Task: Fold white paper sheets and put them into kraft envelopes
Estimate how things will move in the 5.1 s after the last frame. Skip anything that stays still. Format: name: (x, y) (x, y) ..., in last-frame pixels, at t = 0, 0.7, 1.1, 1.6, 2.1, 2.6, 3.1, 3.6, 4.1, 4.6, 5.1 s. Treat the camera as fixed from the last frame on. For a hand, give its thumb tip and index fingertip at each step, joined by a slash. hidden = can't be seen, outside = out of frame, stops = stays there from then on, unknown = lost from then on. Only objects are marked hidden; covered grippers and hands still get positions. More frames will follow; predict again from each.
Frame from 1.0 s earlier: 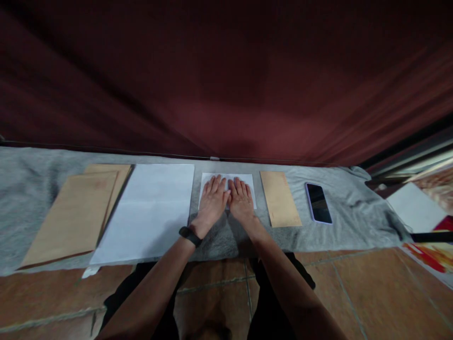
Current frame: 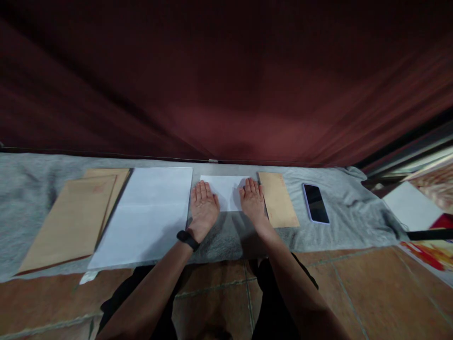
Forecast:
left hand: (215, 196)/(207, 183) (219, 191)/(212, 179) (215, 196)/(207, 182) (225, 206)/(226, 191) (225, 207)/(227, 194) (226, 207)/(226, 192) (227, 198)/(227, 184) (223, 188)/(218, 176) (215, 194)/(207, 181) stops
right hand: (241, 189)/(246, 180) (228, 189)/(231, 179) (237, 190)/(242, 179) (238, 190)/(244, 179) (225, 196)/(224, 185) (235, 194)/(236, 181) (234, 193)/(235, 181) (233, 193)/(235, 181) (236, 192)/(241, 180) (226, 196)/(228, 184) (240, 193)/(246, 182)

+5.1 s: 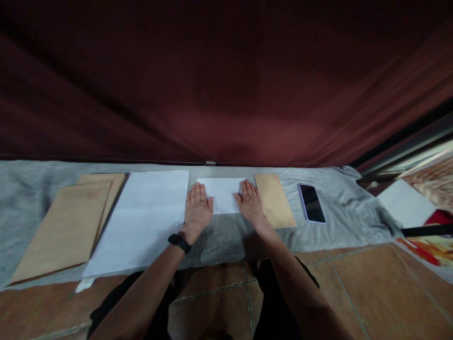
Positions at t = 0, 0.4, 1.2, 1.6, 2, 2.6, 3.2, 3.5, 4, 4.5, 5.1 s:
folded white paper sheet: (222, 195) (222, 195) (227, 192) (223, 208) (223, 209) (223, 211) (224, 210) (224, 211) (224, 213) (228, 190) (224, 213)
left hand: (211, 199)/(202, 186) (211, 198)/(202, 186) (187, 179)/(186, 167) (226, 207)/(230, 194) (232, 215)/(239, 205) (213, 207)/(212, 194) (220, 216)/(218, 199) (212, 207)/(208, 193) (208, 201)/(202, 189) (209, 186)/(206, 187) (210, 235)/(224, 229)
right hand: (237, 195)/(243, 183) (247, 193)/(247, 190) (238, 210)/(232, 207) (229, 236)/(225, 236) (232, 241)/(223, 238) (234, 237)/(228, 227) (238, 222)/(239, 203) (242, 210)/(242, 199) (244, 202)/(241, 198) (249, 187)/(249, 188) (244, 231)/(233, 227)

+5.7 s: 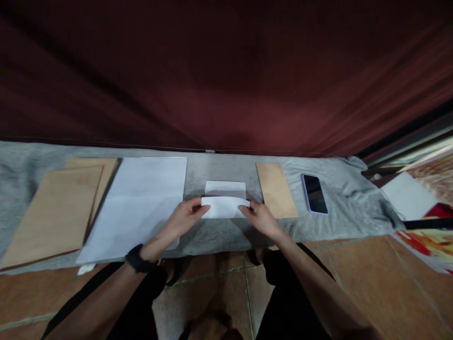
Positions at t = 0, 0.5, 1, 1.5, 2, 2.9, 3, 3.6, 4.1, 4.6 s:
left hand: (210, 208)/(208, 212) (208, 197)/(206, 201) (209, 195)/(206, 198) (209, 190)/(206, 194) (210, 188)/(206, 192) (209, 188)/(205, 190) (209, 188)/(205, 188) (222, 198)/(228, 186) (225, 200)/(223, 184) (221, 201)/(217, 184)
right hand: (240, 208)/(240, 208) (239, 199)/(244, 191) (240, 197)/(246, 186) (239, 193)/(247, 185) (240, 191)/(242, 181) (224, 202)/(227, 187) (224, 203)/(228, 187) (226, 202)/(228, 187) (231, 201)/(233, 186) (237, 199)/(242, 185)

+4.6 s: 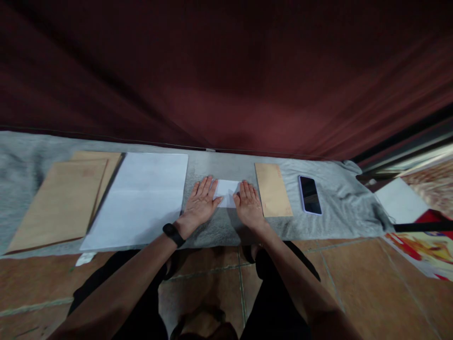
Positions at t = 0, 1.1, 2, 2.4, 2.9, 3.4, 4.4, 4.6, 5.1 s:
left hand: (220, 198)/(216, 182) (232, 201)/(231, 186) (220, 198)/(215, 181) (219, 198)/(214, 182) (215, 197)/(210, 181) (215, 197)/(210, 180) (227, 201)/(231, 189) (231, 206)/(233, 192) (230, 208)/(234, 193)
right hand: (235, 196)/(240, 184) (234, 196)/(235, 182) (228, 197)/(232, 182) (229, 198)/(232, 184) (235, 194)/(238, 181) (237, 190)/(237, 180) (246, 209)/(237, 209) (250, 211)/(241, 216) (237, 201)/(231, 190)

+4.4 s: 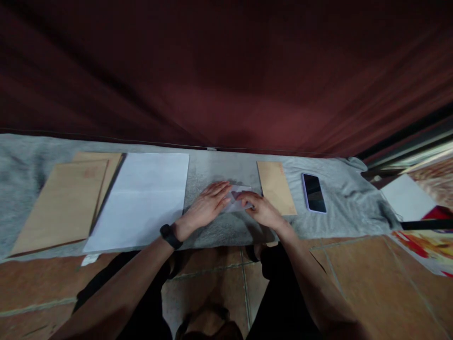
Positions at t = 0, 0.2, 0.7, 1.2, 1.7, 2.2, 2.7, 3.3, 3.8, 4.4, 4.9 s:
left hand: (230, 201)/(234, 188) (233, 205)/(236, 191) (233, 208)/(237, 192) (223, 204)/(221, 187) (217, 194)/(218, 188) (224, 207)/(227, 192) (223, 209)/(219, 190) (230, 211)/(233, 194) (229, 208)/(225, 190) (229, 208)/(224, 191) (229, 212)/(233, 193)
right hand: (249, 209)/(240, 209) (253, 211)/(244, 216) (240, 201)/(234, 189) (233, 200)/(237, 185) (243, 193)/(240, 186) (229, 209)/(228, 196) (240, 203)/(245, 189) (231, 206)/(233, 192) (240, 200)/(244, 187) (261, 191)/(263, 180) (226, 209)/(225, 192)

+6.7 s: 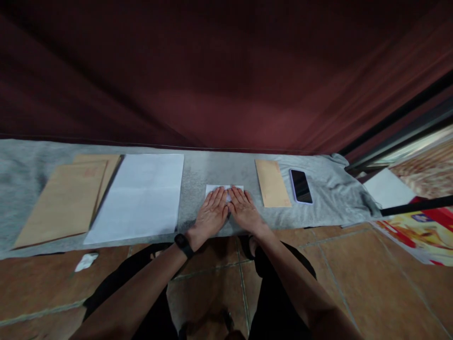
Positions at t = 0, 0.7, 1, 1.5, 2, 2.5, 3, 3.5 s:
left hand: (225, 208)/(226, 192) (215, 202)/(212, 189) (211, 192)/(205, 172) (203, 185)/(207, 176) (223, 204)/(225, 192) (225, 208)/(227, 193) (217, 206)/(216, 190) (207, 204)/(207, 188)
right hand: (230, 204)/(229, 191) (239, 195)/(237, 184) (242, 185)/(237, 184) (237, 206)/(231, 207) (243, 210)/(234, 211) (226, 204)/(223, 191) (228, 206)/(230, 190) (232, 205)/(236, 190)

